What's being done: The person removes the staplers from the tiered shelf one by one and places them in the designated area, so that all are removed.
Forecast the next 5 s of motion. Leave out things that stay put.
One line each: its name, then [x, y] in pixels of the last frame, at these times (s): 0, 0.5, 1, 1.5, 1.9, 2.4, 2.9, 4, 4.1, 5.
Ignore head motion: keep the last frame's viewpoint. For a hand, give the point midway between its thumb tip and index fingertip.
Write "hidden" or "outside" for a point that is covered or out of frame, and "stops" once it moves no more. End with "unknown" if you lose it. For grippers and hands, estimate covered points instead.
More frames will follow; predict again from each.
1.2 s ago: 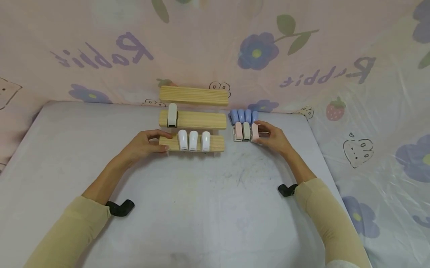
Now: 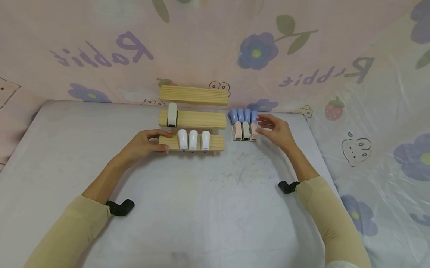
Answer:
pale green mini stapler: [172, 115] [172, 115] [172, 115] [172, 115] [172, 115] [172, 115] [172, 114] [189, 114] [192, 114] [216, 116]
right hand: [260, 123] [252, 119] [234, 117] [216, 112] [199, 111] [180, 113] [170, 114] [188, 112] [191, 112] [218, 114]

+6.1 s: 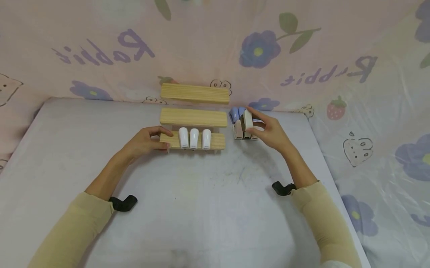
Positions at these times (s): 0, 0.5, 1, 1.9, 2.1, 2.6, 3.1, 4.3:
pale green mini stapler: [247, 121] [258, 120] [264, 122] [262, 130] stops
right hand: [250, 119] [261, 119] [267, 122] [264, 128] [264, 129] [264, 128] [266, 127] [252, 127]

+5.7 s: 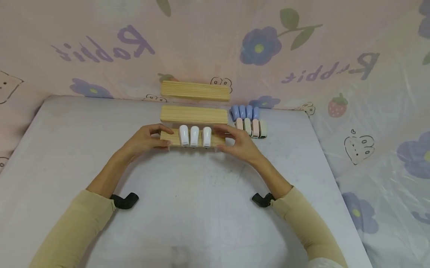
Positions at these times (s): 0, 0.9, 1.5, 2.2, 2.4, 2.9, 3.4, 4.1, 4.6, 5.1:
white mini stapler: [207, 137] [206, 138] [214, 139] [230, 139] [233, 140] [242, 140] [244, 142] [244, 144] stops
right hand: [217, 137] [207, 138] [216, 139] [231, 140] [235, 140] [244, 140] [247, 142] [247, 144] [249, 143] [251, 133]

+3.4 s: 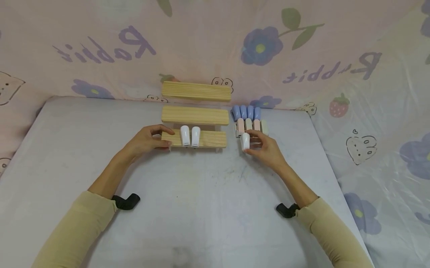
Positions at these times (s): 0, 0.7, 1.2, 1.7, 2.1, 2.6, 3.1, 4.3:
right hand: [248, 142] [248, 144] [250, 143] [253, 134] [244, 133] [231, 132] [220, 133] [196, 136]

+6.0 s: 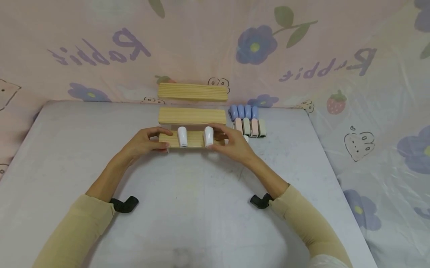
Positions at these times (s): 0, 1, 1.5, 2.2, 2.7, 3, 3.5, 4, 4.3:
white mini stapler: [209, 136] [227, 137] [239, 138] [253, 140] [254, 142] stops
right hand: [210, 137] [229, 138] [241, 139] [255, 141] [257, 142] [257, 143] [255, 144] [256, 143] [261, 138]

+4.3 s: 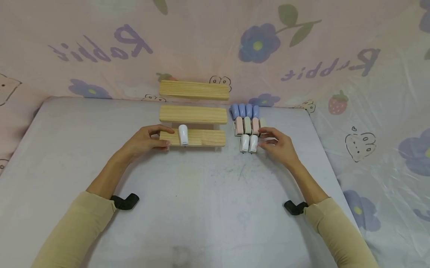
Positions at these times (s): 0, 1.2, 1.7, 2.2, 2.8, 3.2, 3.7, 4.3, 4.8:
right hand: [262, 137] [238, 133] [224, 133] [209, 135] [195, 134] [189, 136] stops

